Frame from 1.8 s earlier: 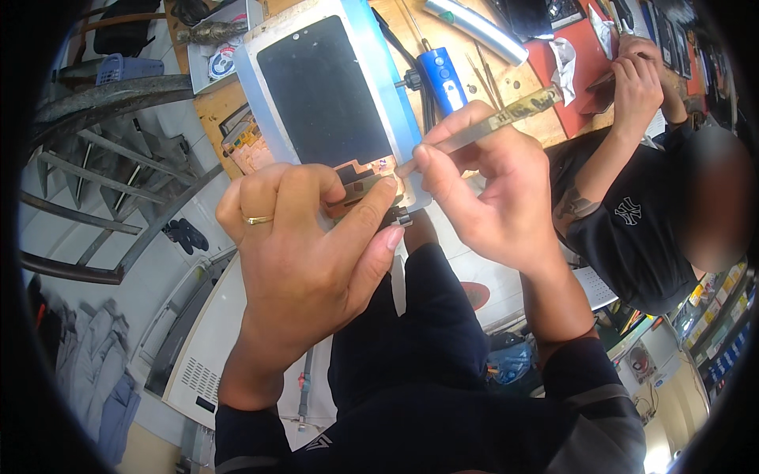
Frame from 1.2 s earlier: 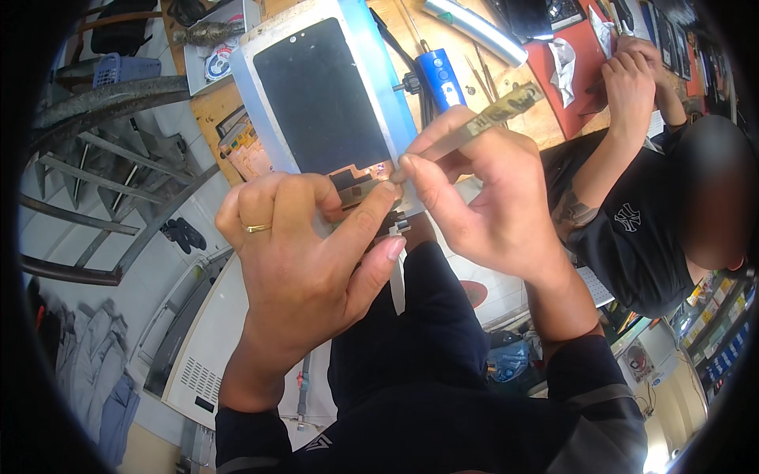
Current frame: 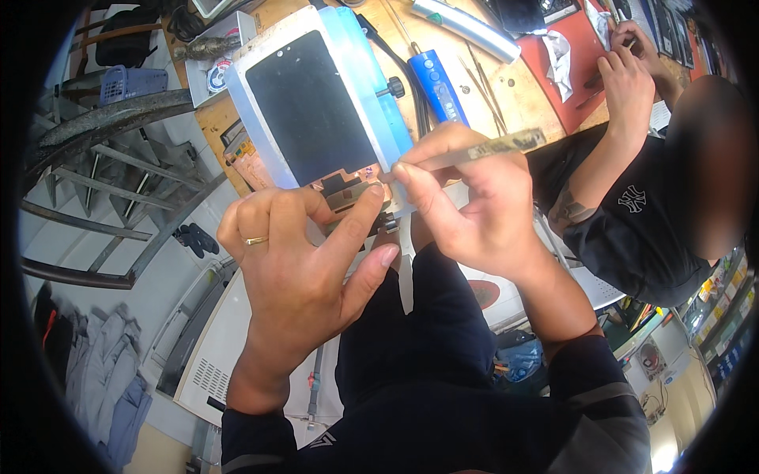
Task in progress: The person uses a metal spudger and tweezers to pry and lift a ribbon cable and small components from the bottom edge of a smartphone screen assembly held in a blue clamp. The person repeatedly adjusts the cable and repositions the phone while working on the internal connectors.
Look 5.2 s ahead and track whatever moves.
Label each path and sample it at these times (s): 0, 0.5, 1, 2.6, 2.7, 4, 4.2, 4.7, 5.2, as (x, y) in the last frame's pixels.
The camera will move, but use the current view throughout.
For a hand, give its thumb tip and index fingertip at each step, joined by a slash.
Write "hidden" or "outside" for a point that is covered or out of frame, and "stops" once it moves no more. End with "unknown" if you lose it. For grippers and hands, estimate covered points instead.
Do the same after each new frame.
flat metal spudger with patterned handle: (463, 156) (471, 166) (465, 180) (423, 139) (420, 142) (418, 127) (418, 126) (433, 119) (423, 126)
left hand: (383, 247)/(371, 201) (384, 250)/(370, 197) (387, 251)/(366, 198) (354, 205)/(372, 191) (355, 204)/(372, 190) (349, 199)/(366, 181) (348, 198)/(366, 176) (335, 210)/(363, 186) (342, 202)/(353, 188)
right hand: (404, 171)/(410, 171) (406, 176)/(405, 168) (406, 180)/(404, 173) (406, 194)/(409, 162) (399, 198)/(403, 162) (376, 184)/(400, 144) (378, 182)/(402, 143) (389, 179)/(409, 142) (388, 184)/(413, 144)

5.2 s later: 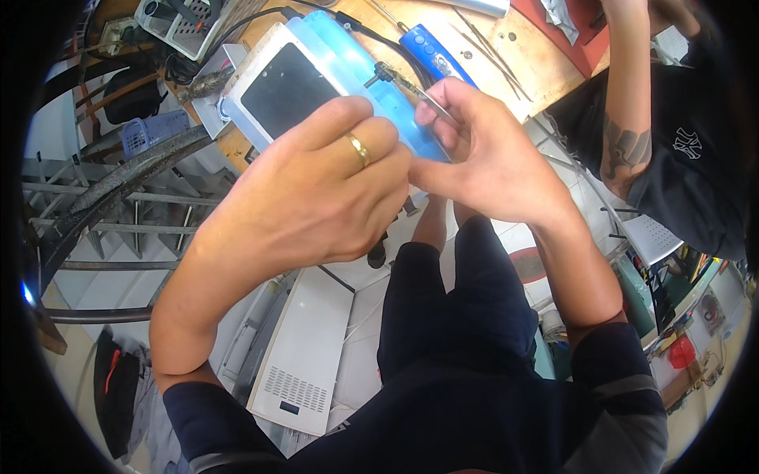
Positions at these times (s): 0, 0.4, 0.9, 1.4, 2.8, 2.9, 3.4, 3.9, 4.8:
flat metal spudger with patterned handle: (429, 102) (423, 97) (423, 98) (427, 97) (433, 95) (433, 95) (438, 90) (504, 95) (468, 153)
left hand: (364, 195)/(371, 179) (353, 201)/(370, 179) (333, 214)/(350, 187) (360, 201)/(370, 182) (312, 224)/(324, 198) (310, 227)/(322, 201) (293, 233)/(299, 225) (297, 251)/(294, 266) (363, 174)/(332, 139)
right hand: (408, 168)/(425, 122) (408, 166)/(422, 120) (405, 166)/(419, 115) (402, 167)/(424, 118) (409, 168)/(432, 117) (413, 167)/(437, 121) (410, 163)/(436, 114) (479, 105)/(468, 111) (423, 147)/(443, 149)

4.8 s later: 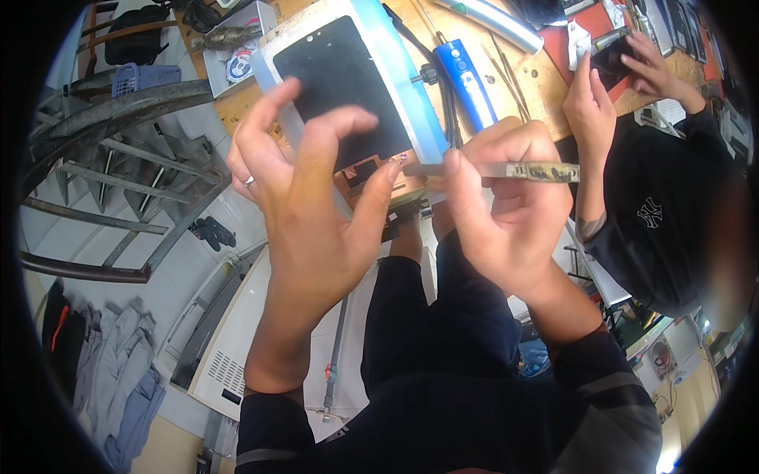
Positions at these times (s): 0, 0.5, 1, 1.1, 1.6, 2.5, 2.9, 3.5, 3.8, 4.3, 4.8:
flat metal spudger with patterned handle: (489, 171) (487, 180) (461, 184) (459, 183) (451, 175) (474, 131) (514, 121) (439, 131) (451, 136) (454, 129) (542, 101)
left hand: (375, 169)/(357, 126) (388, 160)/(333, 63) (368, 161)/(315, 61) (364, 162)/(308, 62) (367, 163)/(300, 61) (342, 150)/(313, 98) (360, 177)/(364, 167) (372, 180)/(385, 162) (367, 185)/(387, 170) (332, 190)/(351, 185) (289, 226)/(280, 215)
right hand: (446, 156)/(466, 162) (441, 165)/(465, 168) (427, 167)/(447, 173) (428, 168)/(447, 172) (419, 170)/(446, 170) (442, 128)/(462, 121) (481, 120)/(468, 107) (411, 175)/(430, 149) (411, 181)/(440, 153) (413, 181)/(449, 154) (521, 98)/(513, 99)

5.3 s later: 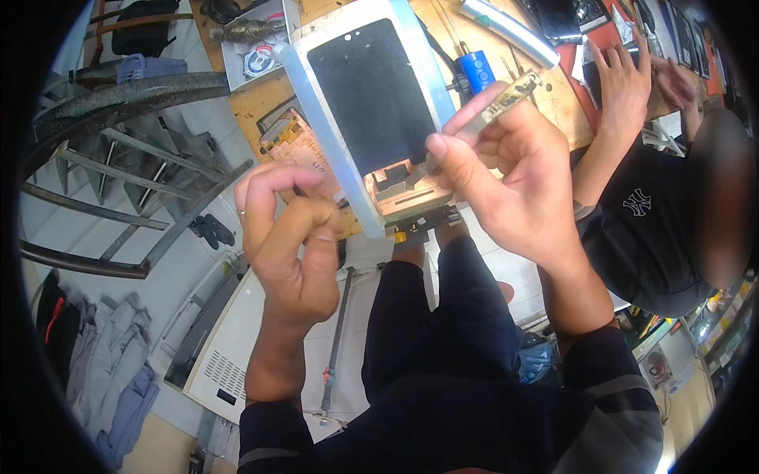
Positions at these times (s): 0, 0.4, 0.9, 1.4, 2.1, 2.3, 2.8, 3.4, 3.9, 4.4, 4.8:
flat metal spudger with patterned handle: (477, 126) (462, 126) (463, 128) (458, 129) (456, 130) (454, 127) (497, 81) (471, 109) (473, 106) (476, 113) (578, 135)
left hand: (339, 222)/(329, 221) (375, 186)/(312, 107) (381, 181)/(285, 93) (382, 182)/(284, 92) (384, 183)/(283, 92) (378, 182)/(294, 92) (363, 189)/(380, 182) (369, 195)/(390, 186) (373, 196)/(393, 185) (367, 192)/(390, 180) (349, 196)/(361, 181)
right hand: (434, 145)/(448, 133) (424, 146)/(439, 134) (427, 142)/(440, 135) (421, 149)/(441, 141) (421, 155)/(434, 140) (419, 149)/(432, 132) (469, 110)/(463, 90) (424, 177)/(460, 106) (424, 174)/(466, 104) (422, 178)/(463, 106) (565, 119)/(533, 110)

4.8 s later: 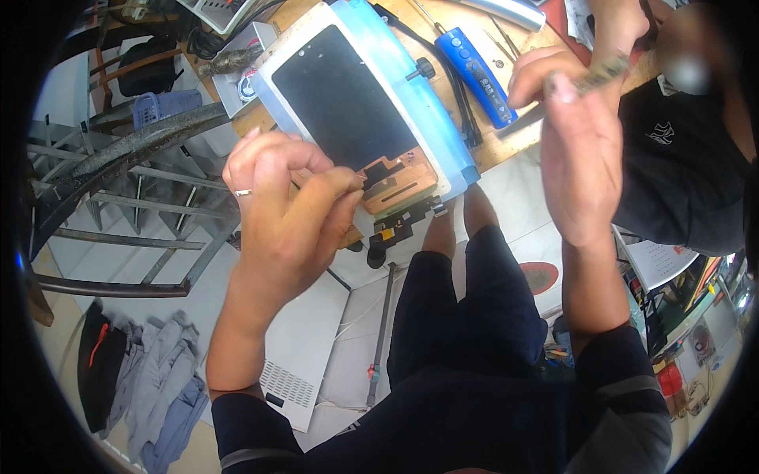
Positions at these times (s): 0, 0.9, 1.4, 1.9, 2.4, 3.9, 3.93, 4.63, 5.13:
flat metal spudger with patterned handle: (562, 97) (439, 123) (437, 116) (438, 123) (436, 123) (439, 135) (439, 136) (450, 136) (447, 133)
left hand: (347, 199)/(351, 184) (369, 231)/(382, 203) (377, 234)/(377, 203) (378, 234)/(378, 203) (379, 236)/(378, 204) (396, 263)/(379, 210) (398, 262)/(381, 209) (404, 263)/(378, 209) (401, 258)/(375, 205)
right hand: (539, 81)/(508, 79) (410, 141)/(409, 135) (410, 135)/(407, 128) (412, 140)/(409, 132) (410, 143)/(407, 135) (414, 151)/(410, 147) (415, 151)/(411, 147) (423, 153)/(418, 152) (415, 150)/(415, 150)

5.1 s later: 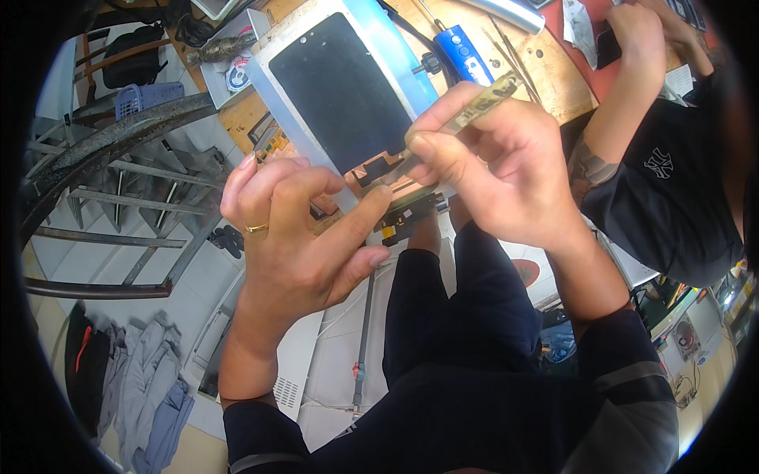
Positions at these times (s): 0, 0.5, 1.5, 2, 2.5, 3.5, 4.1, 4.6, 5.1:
flat metal spudger with patterned handle: (448, 129) (453, 131) (460, 100) (454, 95) (464, 82) (467, 58) hidden hidden hidden
left hand: (398, 255)/(370, 201) (392, 247)/(367, 200) (356, 188)/(376, 165) (322, 195)/(344, 181) (305, 205)/(320, 190) (271, 173)/(271, 161) (373, 178)/(333, 163) (358, 164)/(326, 148) (366, 172)/(302, 147)
right hand: (416, 145)/(414, 145) (419, 146)/(419, 149) (415, 167)/(437, 72) (403, 159)/(433, 88) (410, 144)/(437, 82) (418, 130)/(448, 51) (391, 156)/outside (387, 157)/outside (409, 176)/(461, 20)

